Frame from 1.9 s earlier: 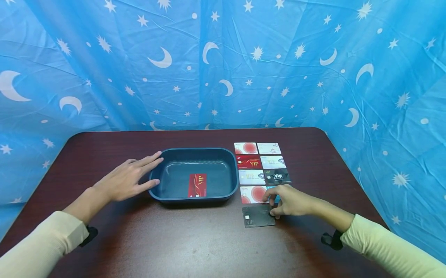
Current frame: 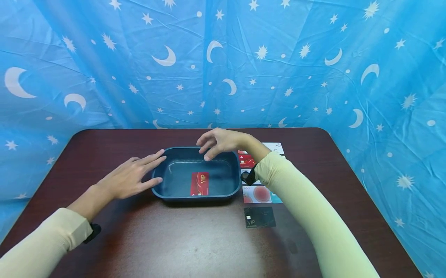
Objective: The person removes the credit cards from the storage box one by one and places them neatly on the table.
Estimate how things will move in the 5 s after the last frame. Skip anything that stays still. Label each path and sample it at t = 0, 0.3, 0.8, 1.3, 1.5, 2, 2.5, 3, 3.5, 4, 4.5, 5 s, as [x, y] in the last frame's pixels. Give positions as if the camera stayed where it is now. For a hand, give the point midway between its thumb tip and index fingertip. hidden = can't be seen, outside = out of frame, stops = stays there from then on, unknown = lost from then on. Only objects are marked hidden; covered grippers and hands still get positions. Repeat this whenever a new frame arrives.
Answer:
red VIP card: [200, 184] [200, 184] [200, 184] [200, 184] [199, 184] [202, 183] [204, 183] [208, 183] [211, 180] [222, 173] [247, 163] [268, 175]
right hand: [195, 153] [190, 162] [189, 167] [189, 170] [188, 171] [187, 172] [188, 172] [192, 174] [199, 170] [215, 163] [244, 152] [271, 166]

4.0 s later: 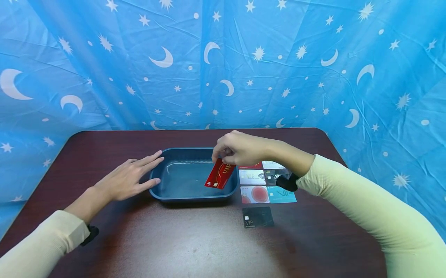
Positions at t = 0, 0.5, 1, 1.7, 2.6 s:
red VIP card: [220, 174] [245, 164] [266, 175] [283, 202] [289, 213]
right hand: [213, 163] [241, 152] [269, 166] [285, 192] [291, 205]

